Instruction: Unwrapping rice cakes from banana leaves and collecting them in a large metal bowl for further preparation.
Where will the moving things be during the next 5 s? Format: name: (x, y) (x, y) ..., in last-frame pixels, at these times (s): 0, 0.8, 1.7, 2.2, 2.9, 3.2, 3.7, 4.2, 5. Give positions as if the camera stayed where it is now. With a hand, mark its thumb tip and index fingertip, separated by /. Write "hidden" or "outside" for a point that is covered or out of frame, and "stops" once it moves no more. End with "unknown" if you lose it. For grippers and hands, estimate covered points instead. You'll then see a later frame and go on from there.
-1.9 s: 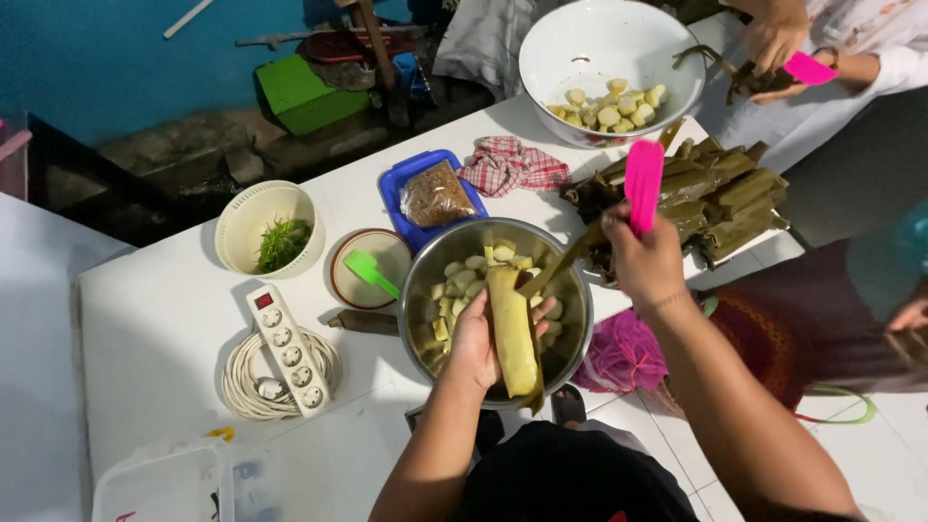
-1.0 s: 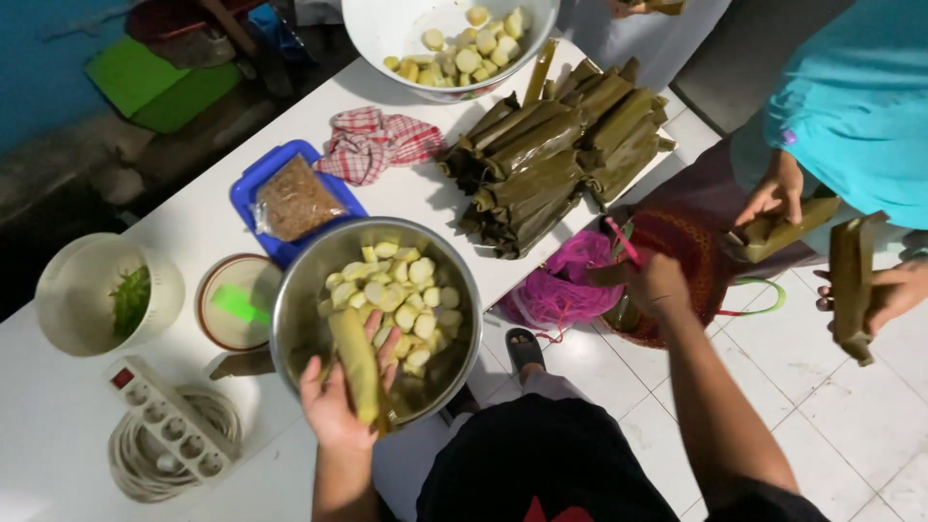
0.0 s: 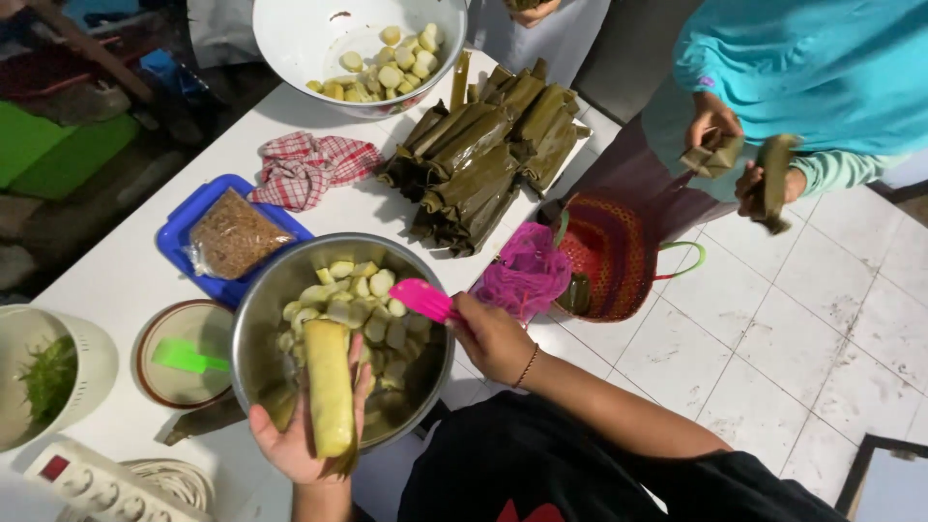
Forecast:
pink plastic spatula: (432, 304) (341, 338) (333, 329) (349, 330) (348, 357) (349, 347) (366, 297) (338, 363) (333, 353)
yellow rice cake: (329, 387) (334, 408) (334, 415) (340, 426) (352, 414) (348, 415) (324, 433) (339, 415) (342, 418)
narrow banana leaf piece: (342, 461) (355, 484) (350, 487) (354, 495) (369, 480) (364, 481) (300, 372) (361, 472) (357, 478)
left hand: (254, 410)/(325, 335) (251, 436)/(304, 361) (253, 435)/(309, 362) (261, 439)/(319, 372) (286, 430)/(329, 367) (278, 435)/(324, 364) (245, 450)/(291, 388) (273, 428)/(309, 377) (272, 433)/(314, 368)
right hand: (450, 323)/(455, 324) (370, 351)/(374, 340) (340, 327)/(361, 347) (379, 341)/(374, 325) (381, 371)/(377, 348) (374, 363)/(378, 348) (378, 312)/(390, 323) (367, 376)/(368, 353) (354, 373)/(370, 369)

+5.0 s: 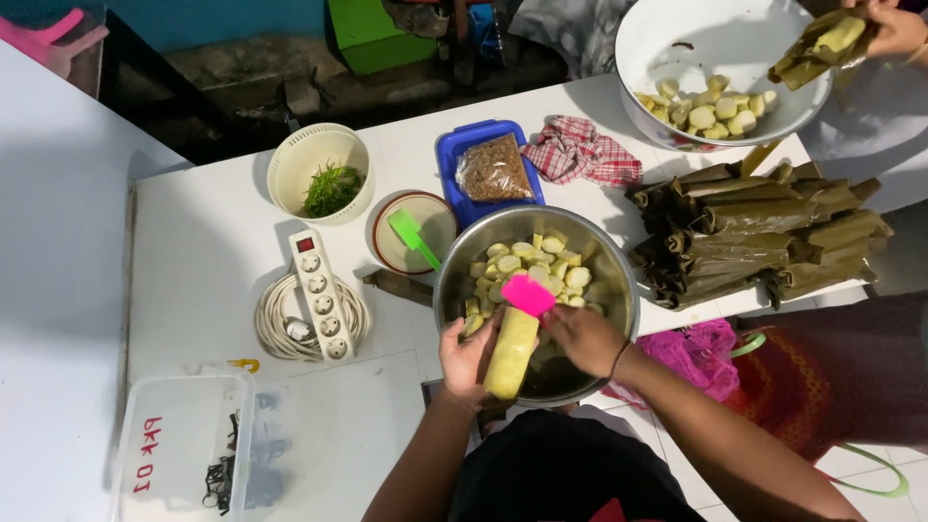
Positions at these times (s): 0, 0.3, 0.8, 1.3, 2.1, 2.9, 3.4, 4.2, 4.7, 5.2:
pink plastic spatula: (535, 302) (561, 289) (536, 314) (527, 315) (555, 299) (526, 318) (585, 280) (536, 328) (551, 311) (573, 328)
narrow banana leaf piece: (494, 406) (514, 296) (517, 290) (523, 290) (508, 297) (526, 291) (518, 298) (529, 298) (523, 296) (514, 292)
left hand: (463, 325)/(514, 302) (447, 309)/(502, 301) (456, 318)/(506, 302) (464, 319)/(510, 302) (453, 310)/(505, 298) (453, 304)/(507, 296) (450, 309)/(509, 295) (458, 302)/(520, 289) (452, 304)/(516, 290) (461, 301)/(505, 271)
right hand: (545, 328)/(549, 334) (568, 301)/(572, 315) (555, 338)/(560, 318) (548, 340)/(556, 328) (561, 328)/(572, 330) (540, 341)/(547, 325) (584, 299)/(585, 316) (556, 361)/(559, 342) (564, 335)/(553, 347) (533, 343)/(542, 334)

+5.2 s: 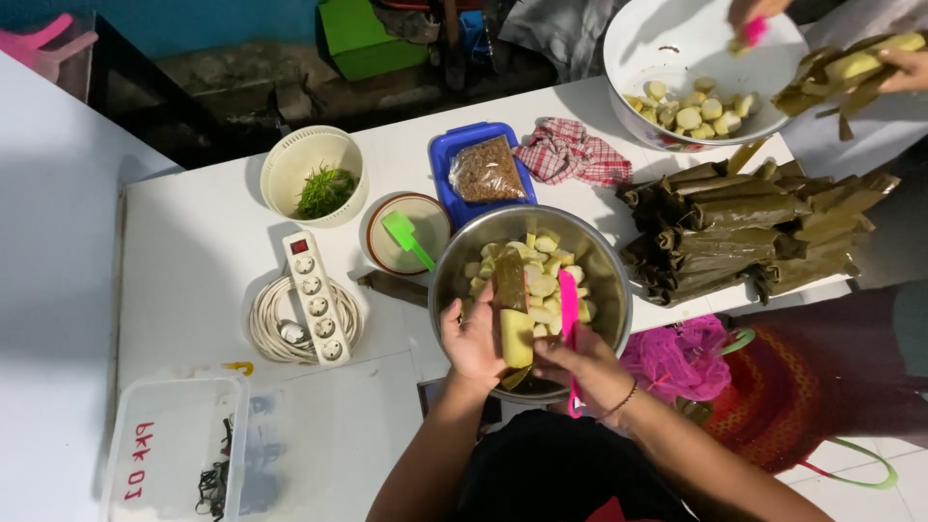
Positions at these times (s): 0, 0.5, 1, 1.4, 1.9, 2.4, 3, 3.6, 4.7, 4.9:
pink plastic spatula: (568, 322) (568, 307) (567, 299) (554, 313) (546, 320) (544, 311) (565, 307) (533, 314) (567, 316) (567, 306)
yellow rice cake: (516, 338) (545, 320) (523, 328) (525, 332) (525, 334) (514, 331) (496, 326) (511, 320) (492, 318) (493, 316)
narrow banana leaf piece: (509, 287) (543, 259) (518, 364) (531, 288) (528, 291) (497, 357) (506, 300) (522, 284) (505, 290) (504, 291)
left hand: (457, 297)/(500, 267) (494, 293)/(526, 274) (469, 288)/(531, 290) (454, 289)/(537, 294) (457, 295)/(536, 296) (467, 298)/(513, 301) (457, 298)/(498, 299) (477, 294)/(529, 282) (471, 300)/(509, 283) (466, 294)/(504, 281)
right hand: (529, 337)/(538, 328) (529, 358)/(556, 329) (587, 327)/(594, 323) (575, 339)/(582, 335) (567, 346)/(572, 327) (561, 335)/(559, 350) (572, 336)/(580, 326) (548, 337)/(559, 340) (594, 348)/(598, 360) (580, 337)/(581, 332)

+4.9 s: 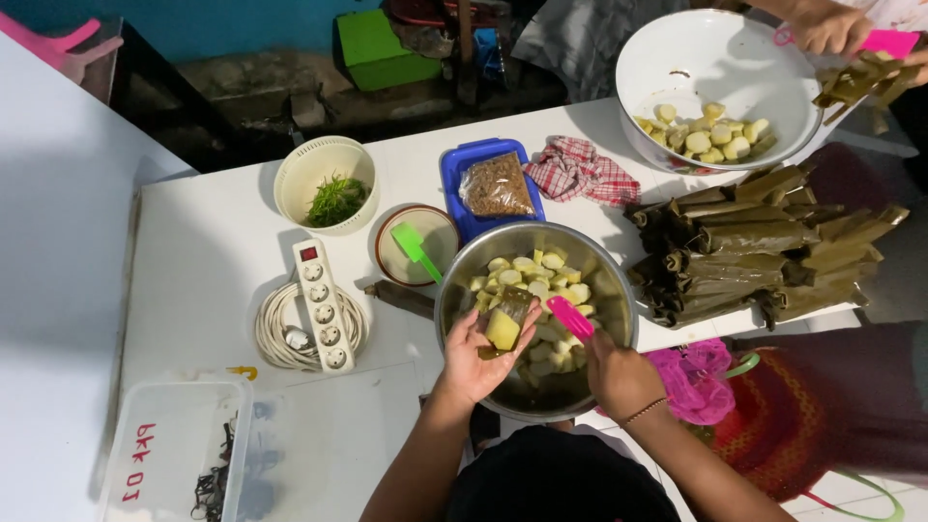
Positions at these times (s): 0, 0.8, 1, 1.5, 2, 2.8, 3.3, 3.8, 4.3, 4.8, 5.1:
pink plastic spatula: (576, 323) (533, 332) (533, 327) (548, 330) (572, 330) (680, 290) (851, 369) (761, 371) (713, 215) (737, 245) (673, 293)
yellow rice cake: (502, 331) (517, 335) (518, 337) (535, 341) hidden hidden hidden hidden hidden hidden hidden
narrow banana leaf piece: (513, 306) (533, 301) (534, 301) (523, 288) (486, 232) (604, 284) (785, 350) (763, 413) hidden hidden hidden
yellow rice cake in banana leaf: hidden hidden hidden hidden hidden hidden hidden hidden (738, 240) (690, 255) (644, 294)
left hand: (476, 308)/(514, 297) (477, 294)/(518, 292) (507, 286)/(529, 292) (517, 281)/(517, 298) (493, 254)/(487, 254) (587, 314)/(577, 306) (567, 298)/(565, 283) (497, 304)/(487, 293) (464, 309)/(457, 305) (669, 279)/(651, 232) (647, 288)/(624, 275)
right hand: (587, 355)/(589, 351) (548, 366)/(554, 345) (548, 358)/(548, 351) (565, 353)/(565, 370) (591, 358)/(597, 350) (617, 326)/(668, 334) (792, 377)/(803, 379) (741, 384)/(725, 386) (734, 217)/(738, 220) (688, 280)/(715, 251) (627, 325)/(663, 305)

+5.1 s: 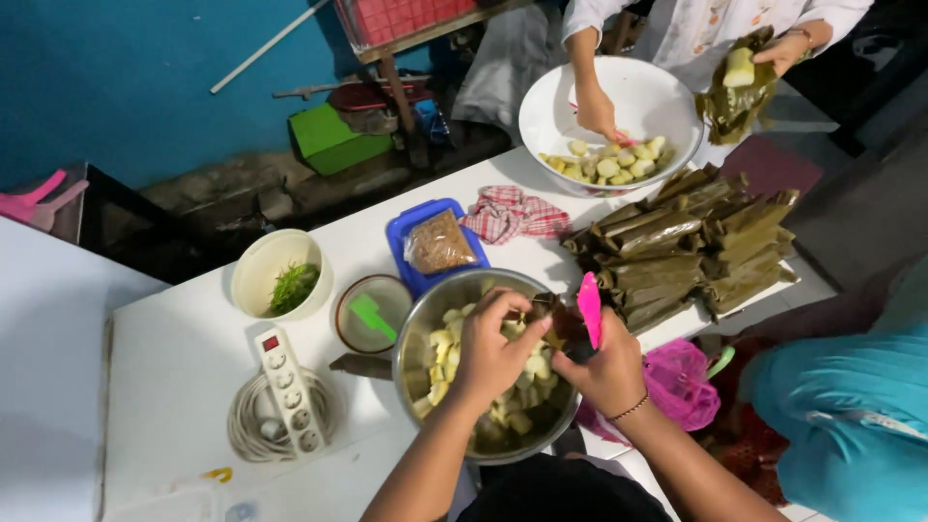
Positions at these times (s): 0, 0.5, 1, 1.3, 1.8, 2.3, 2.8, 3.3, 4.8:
pink plastic spatula: (592, 315) (548, 298) (526, 301) (542, 278) (611, 258) (771, 245) outside outside (558, 308)
yellow rice cake in banana leaf: (558, 322) (484, 357) (484, 368) (503, 365) (500, 299) (613, 265) (807, 326) outside (477, 348)
torn banana leaf strip: hidden hidden hidden hidden (454, 316) (464, 299) (600, 332) hidden hidden
left hand: (550, 319)/(530, 310) (488, 330)/(481, 334) (495, 334)/(491, 337) (498, 326)/(499, 327) (425, 303)/(435, 297) (388, 299)/(397, 304) (573, 277)/(574, 283) (721, 348)/(721, 348) (437, 332)/(463, 327)
right hand: (559, 353)/(585, 327) (489, 353)/(536, 339) (484, 351)/(523, 339) (497, 345)/(535, 327) (546, 281)/(589, 293) (697, 255)/(728, 266) outside outside (524, 352)/(545, 349)

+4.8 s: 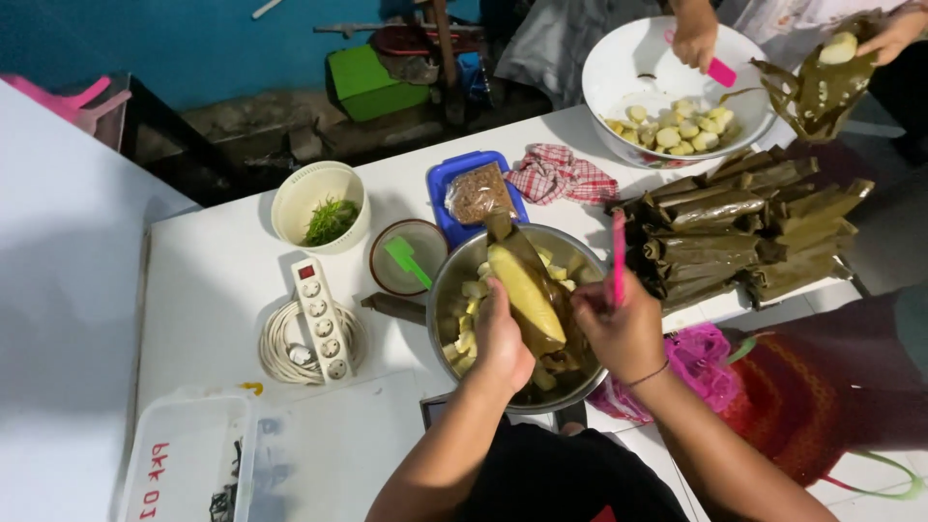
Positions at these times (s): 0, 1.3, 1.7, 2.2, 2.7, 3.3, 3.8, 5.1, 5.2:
pink plastic spatula: (618, 264) (577, 228) (630, 239) (595, 247) (601, 266) (561, 315) (545, 325) (540, 311) (547, 306)
yellow rice cake in banana leaf: (528, 294) (546, 311) (536, 314) (524, 345) (517, 359) (513, 355) stops
left hand: (494, 271)/(513, 273) (521, 296)/(520, 274) (514, 281)/(547, 283) (477, 309)/(529, 309) (431, 320)/(532, 312) (440, 327)/(523, 310) (439, 327)/(518, 313) stops
right hand: (574, 305)/(598, 303) (569, 268)/(582, 260) (578, 282)/(598, 276) (569, 303)/(584, 284) (559, 313)/(594, 295) (585, 339)/(584, 332) (566, 351)/(569, 350) (549, 332)/(553, 347) (558, 332)/(553, 337)

